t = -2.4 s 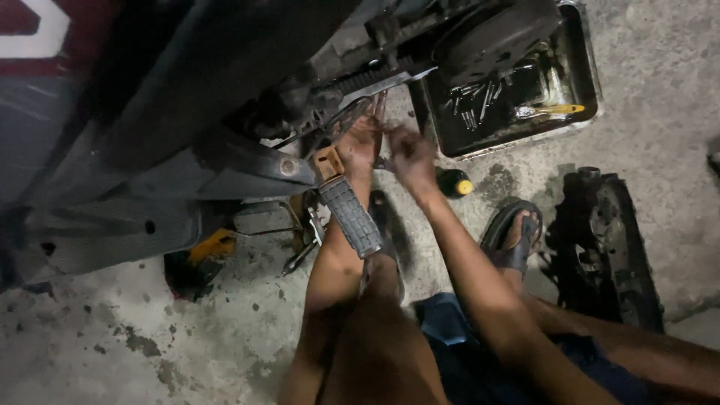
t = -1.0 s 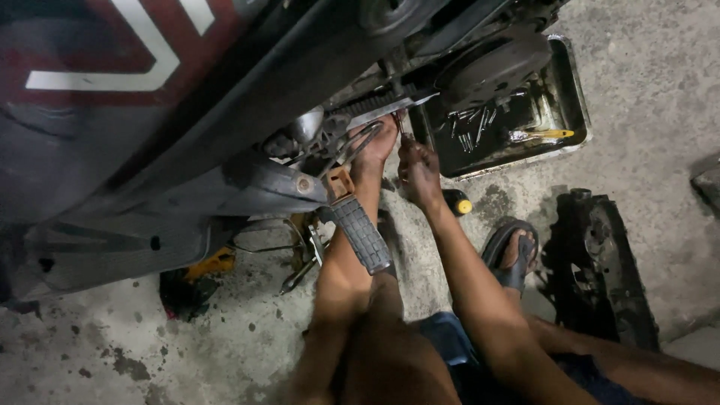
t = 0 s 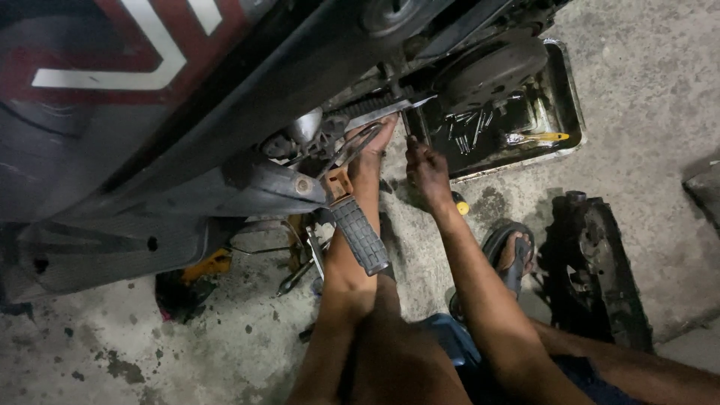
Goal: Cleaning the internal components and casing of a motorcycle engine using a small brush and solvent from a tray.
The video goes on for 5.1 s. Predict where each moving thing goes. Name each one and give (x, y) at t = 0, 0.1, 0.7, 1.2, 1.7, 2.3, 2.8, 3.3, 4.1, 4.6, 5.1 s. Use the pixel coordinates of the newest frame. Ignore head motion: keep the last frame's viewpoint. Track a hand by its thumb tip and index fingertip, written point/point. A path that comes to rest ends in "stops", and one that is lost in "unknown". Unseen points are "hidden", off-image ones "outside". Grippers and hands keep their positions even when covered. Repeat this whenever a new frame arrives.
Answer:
screwdriver with dark handle: (409, 136) (411, 135) (410, 137) (411, 134) (409, 137) (397, 137) (386, 139) (386, 145) (382, 137) (382, 143) (401, 141)
left hand: (365, 116)/(375, 96) (366, 115)/(377, 94) (365, 111)/(378, 89) (360, 111)/(375, 89) (353, 112)/(365, 90) (348, 135)/(353, 138) (336, 136)/(350, 125) (339, 136)/(348, 128) (351, 129)/(351, 142) (356, 140)/(355, 146) (362, 126)/(370, 122)
right hand: (413, 144)/(407, 161) (414, 144)/(409, 160) (412, 139)/(413, 163) (413, 141)/(410, 159) (416, 145)/(410, 162) (398, 144)/(392, 161) (386, 138)/(390, 160) (391, 150)/(390, 162) (392, 136)/(382, 148) (385, 147)/(380, 152) (406, 151)/(395, 153)

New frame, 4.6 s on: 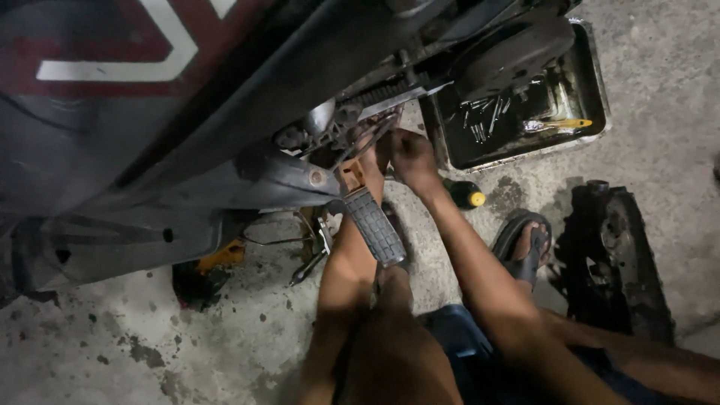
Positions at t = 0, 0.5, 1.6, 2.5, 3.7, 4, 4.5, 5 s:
screwdriver with dark handle: (396, 133) (415, 131) (405, 122) (390, 136) (385, 144) (386, 142) (388, 140) (395, 145)
left hand: (368, 131)/(367, 137) (373, 115)/(382, 111) (376, 110)/(384, 105) (360, 133)/(376, 125) (341, 141)/(357, 129) (351, 140)/(365, 121) (333, 158)/(347, 137) (346, 151)/(338, 156)
right hand: (398, 138)/(394, 142) (421, 141)/(409, 144) (410, 128)/(406, 135) (404, 136)/(396, 146) (394, 136)/(386, 152) (392, 146)/(391, 157) (389, 135)/(393, 160) (394, 148)/(401, 167)

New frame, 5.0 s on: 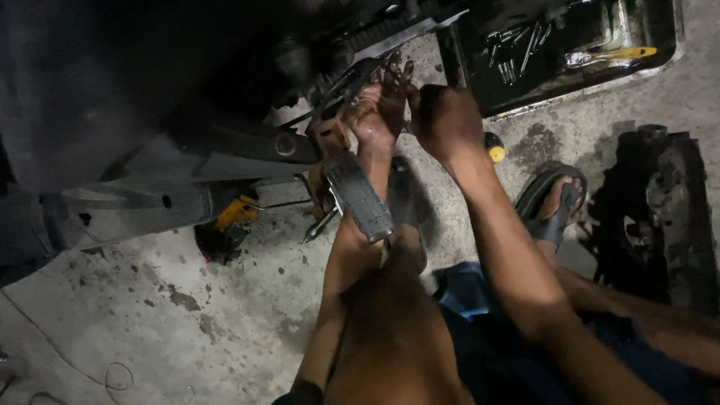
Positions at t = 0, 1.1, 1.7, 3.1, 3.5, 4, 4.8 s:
screwdriver with dark handle: (408, 89) (414, 84) (405, 64) (408, 65) (413, 59) (399, 68) (401, 65)
left hand: (360, 96)/(352, 102) (354, 93)/(371, 76) (351, 94)/(360, 79) (359, 92)/(371, 77) (353, 88)/(370, 61) (354, 98)/(371, 72) (343, 117)/(361, 102)
right hand: (406, 93)/(415, 115) (431, 88)/(436, 99) (412, 71)/(432, 78) (420, 60)/(434, 58) (447, 53)/(450, 64) (425, 68)/(429, 76) (425, 53)/(438, 72)

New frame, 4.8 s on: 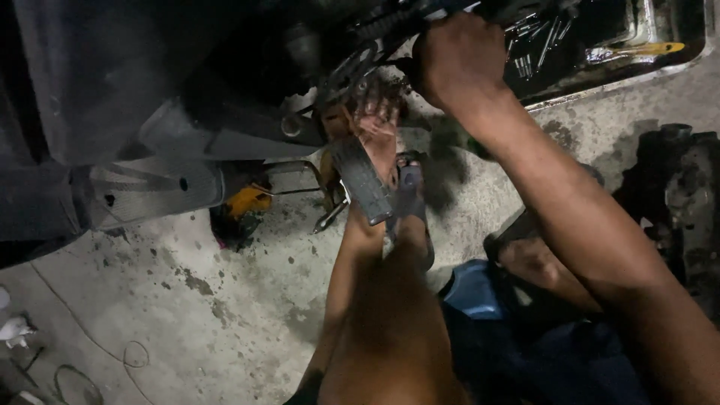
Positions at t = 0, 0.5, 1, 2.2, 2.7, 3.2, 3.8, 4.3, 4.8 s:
screwdriver with dark handle: (405, 64) (404, 65) (406, 65) (409, 71) (410, 76) (407, 73) (407, 82) (405, 78) (405, 76)
left hand: (352, 115)/(369, 100) (353, 113)/(366, 101) (352, 109)/(359, 98) (367, 96)/(371, 86) (377, 97)/(381, 88) (386, 112)/(377, 89) (385, 110)/(387, 101) (384, 110)/(375, 88) (371, 97)/(376, 99)
right hand: (429, 53)/(441, 71) (439, 57)/(444, 66) (442, 46)/(446, 64) (450, 62)/(456, 80) (456, 71)/(453, 97) (454, 67)/(441, 85) (447, 71)/(442, 98) (451, 69)/(447, 91) (444, 64)/(443, 81)

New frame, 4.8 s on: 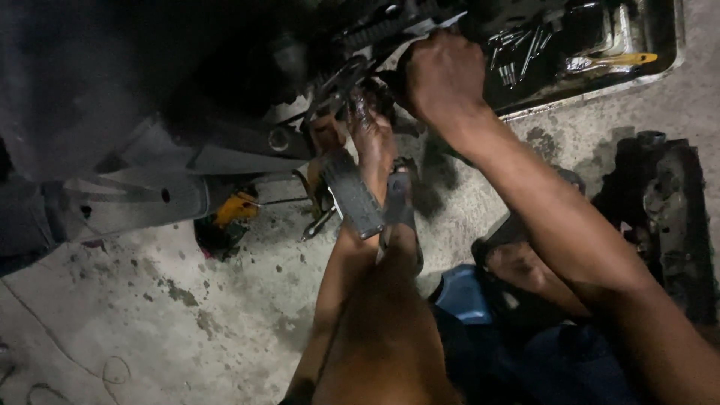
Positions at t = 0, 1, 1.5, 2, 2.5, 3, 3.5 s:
left hand: (358, 98)/(363, 99) (377, 115)/(367, 94) (376, 113)/(363, 89) (366, 105)/(368, 114) (354, 115)/(367, 94) (365, 117)/(369, 105) (362, 118)/(366, 107)
right hand: (431, 65)/(430, 81) (469, 83)/(450, 112) (441, 70)/(438, 92) (421, 63)/(421, 86) (433, 70)/(431, 73) (437, 71)/(436, 83) (446, 69)/(441, 90)

